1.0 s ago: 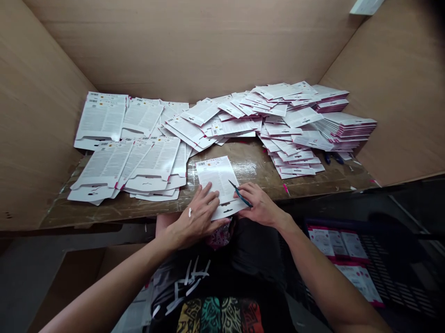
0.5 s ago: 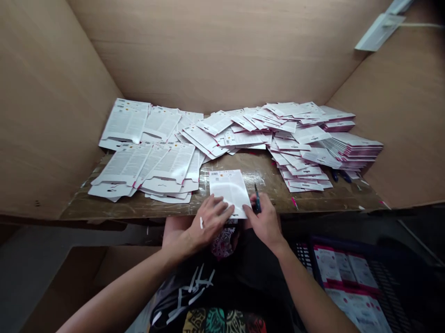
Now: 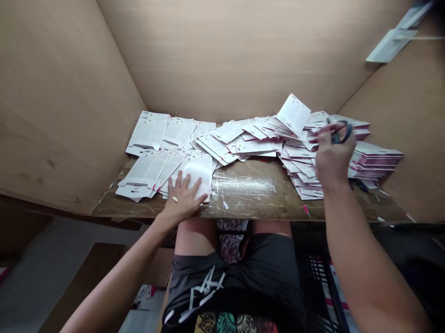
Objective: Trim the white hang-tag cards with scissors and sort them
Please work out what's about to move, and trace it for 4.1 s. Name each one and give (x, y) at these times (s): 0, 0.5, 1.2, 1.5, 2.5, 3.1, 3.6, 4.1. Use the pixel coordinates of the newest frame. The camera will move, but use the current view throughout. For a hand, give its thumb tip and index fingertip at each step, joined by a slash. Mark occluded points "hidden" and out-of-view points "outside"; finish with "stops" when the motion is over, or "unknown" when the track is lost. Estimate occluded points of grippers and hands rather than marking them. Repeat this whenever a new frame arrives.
dark-handled scissors: (337, 131) (268, 218) (273, 215) (266, 214) (260, 195) (257, 211) (271, 205) (330, 151)
white hang-tag card: (293, 115) (313, 115) (313, 115) (313, 115) (313, 115) (313, 115) (313, 115) hidden
white hang-tag card: (196, 177) (239, 198) (240, 198) (239, 198) (241, 198) (240, 200) (243, 202) (306, 116)
left hand: (205, 192)/(200, 178) (240, 205)/(244, 194) (240, 202)/(246, 194) (240, 202)/(245, 193) (244, 211)/(245, 216) (243, 228)/(237, 219) (241, 236)/(249, 221) (228, 172)/(232, 173)
right hand: (318, 127)/(316, 132) (265, 221)/(258, 223) (266, 217)/(259, 220) (262, 218)/(256, 220) (257, 199)/(250, 198) (249, 231)/(251, 215) (258, 211)/(263, 205) (319, 145)/(315, 147)

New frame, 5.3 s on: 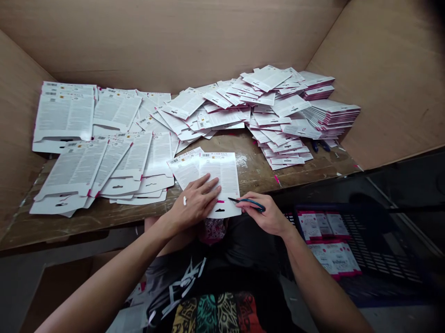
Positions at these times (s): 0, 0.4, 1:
dark-handled scissors: (248, 203) (254, 203) (246, 183)
left hand: (215, 200)/(221, 191) (216, 199)/(222, 192) (219, 196)/(222, 200)
right hand: (244, 207)/(235, 208) (249, 203)/(241, 205) (241, 185)/(236, 183)

